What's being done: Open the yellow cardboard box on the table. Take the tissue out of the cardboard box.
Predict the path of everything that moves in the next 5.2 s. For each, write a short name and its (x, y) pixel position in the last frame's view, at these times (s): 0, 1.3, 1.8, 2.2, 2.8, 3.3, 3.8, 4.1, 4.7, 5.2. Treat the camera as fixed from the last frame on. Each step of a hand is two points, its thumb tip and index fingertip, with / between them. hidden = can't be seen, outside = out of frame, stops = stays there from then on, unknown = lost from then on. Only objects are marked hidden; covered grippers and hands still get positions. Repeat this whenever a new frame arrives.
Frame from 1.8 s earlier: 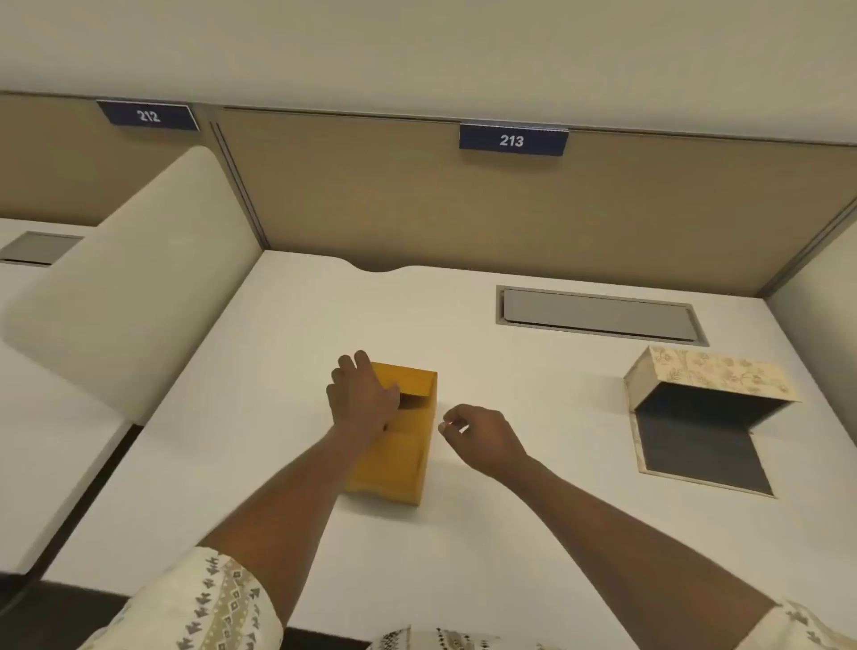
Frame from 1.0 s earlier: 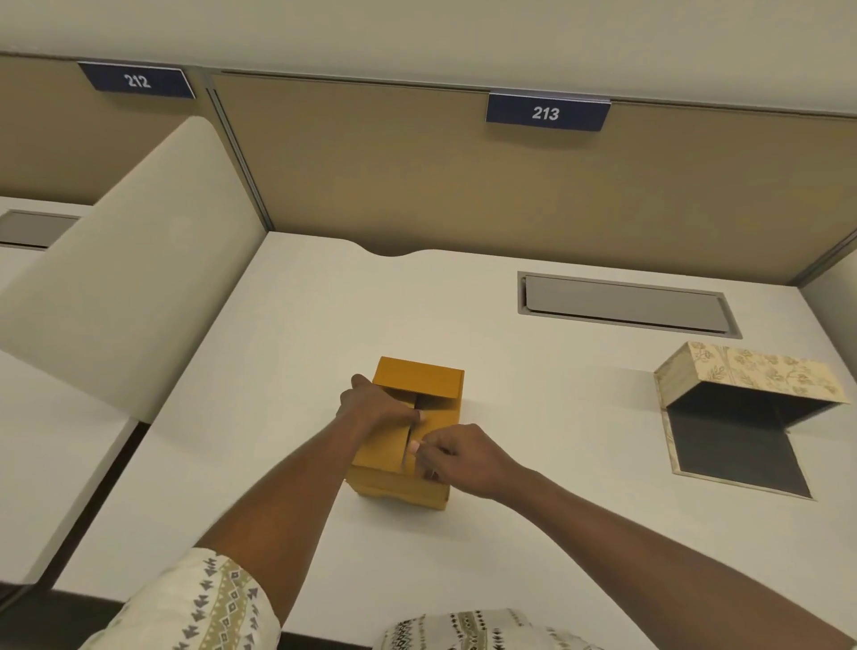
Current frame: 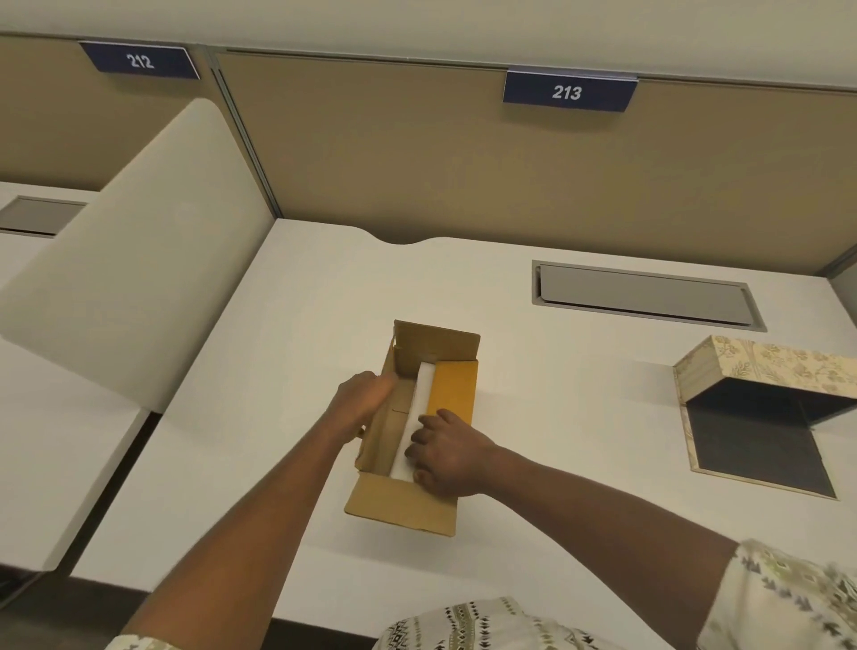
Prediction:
stack of white tissues: (416, 415) (416, 415) (416, 415) (416, 415) (435, 412) stops
left hand: (390, 377)/(386, 390) (353, 395)/(346, 415) (347, 397)/(340, 377) (416, 404)/(402, 370) (434, 428)/(420, 452) (438, 434)/(413, 446) (438, 417)/(420, 440) (438, 410)/(426, 437) (439, 422)/(427, 442) (448, 411)/(448, 431)
right hand: (415, 467)/(417, 453) (475, 451)/(484, 420) (472, 426)/(483, 400) (435, 410)/(451, 388) (437, 399)/(448, 421) (441, 406)/(461, 422) (441, 405)/(463, 421) (441, 405)/(463, 420) (440, 404)/(467, 415) (440, 404)/(461, 412)

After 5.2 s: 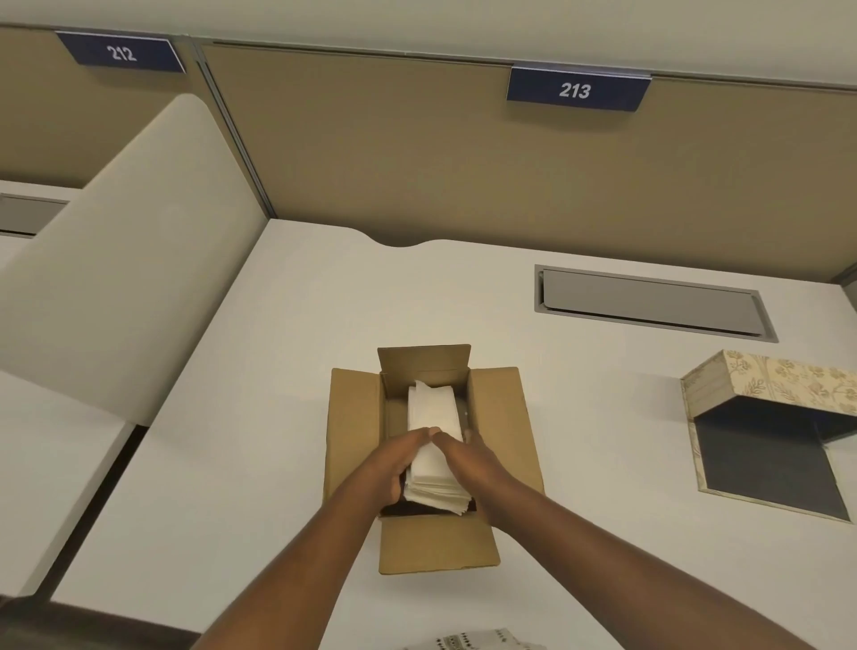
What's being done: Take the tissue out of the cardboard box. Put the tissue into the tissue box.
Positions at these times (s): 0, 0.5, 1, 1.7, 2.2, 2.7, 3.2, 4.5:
stack of white tissues: (435, 446) (442, 456) (499, 458) (702, 466) (742, 501) (720, 512) (720, 510) (799, 470)
left hand: (446, 432)/(446, 452) (454, 439)/(442, 453) (505, 469)/(482, 451) (636, 425)/(623, 426) (677, 484)/(674, 427) (663, 518)/(665, 469) (684, 519)/(658, 473) (745, 452)/(720, 455)
right hand: (438, 425)/(460, 431) (451, 414)/(449, 429) (536, 381)/(530, 383) (796, 469)/(774, 453) (809, 538)/(812, 504) (781, 564)/(781, 519) (769, 560)/(783, 509) outside

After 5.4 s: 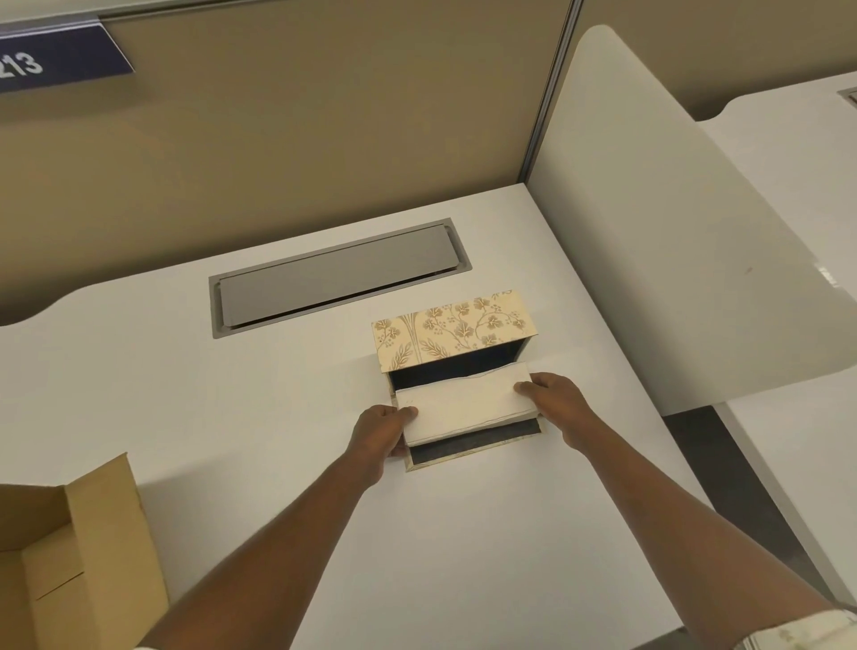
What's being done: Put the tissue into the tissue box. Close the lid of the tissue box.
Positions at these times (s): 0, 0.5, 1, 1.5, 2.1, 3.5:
stack of white tissues: (467, 405) (465, 405) (466, 406) (467, 403) (476, 422) hidden
cream floral tissue box: (455, 355) (455, 355) (455, 355) (463, 352) (479, 384) (474, 400)
left hand: (413, 410)/(406, 419) (413, 413)/(401, 419) (400, 338)/(358, 306) (430, 368)/(408, 311) (428, 383)/(427, 361) (435, 440)/(434, 406)
right hand: (519, 383)/(518, 382) (513, 383)/(525, 375) (446, 467)/(446, 412) (428, 481)/(429, 414) (432, 486)/(432, 428) (479, 456)/(475, 452)

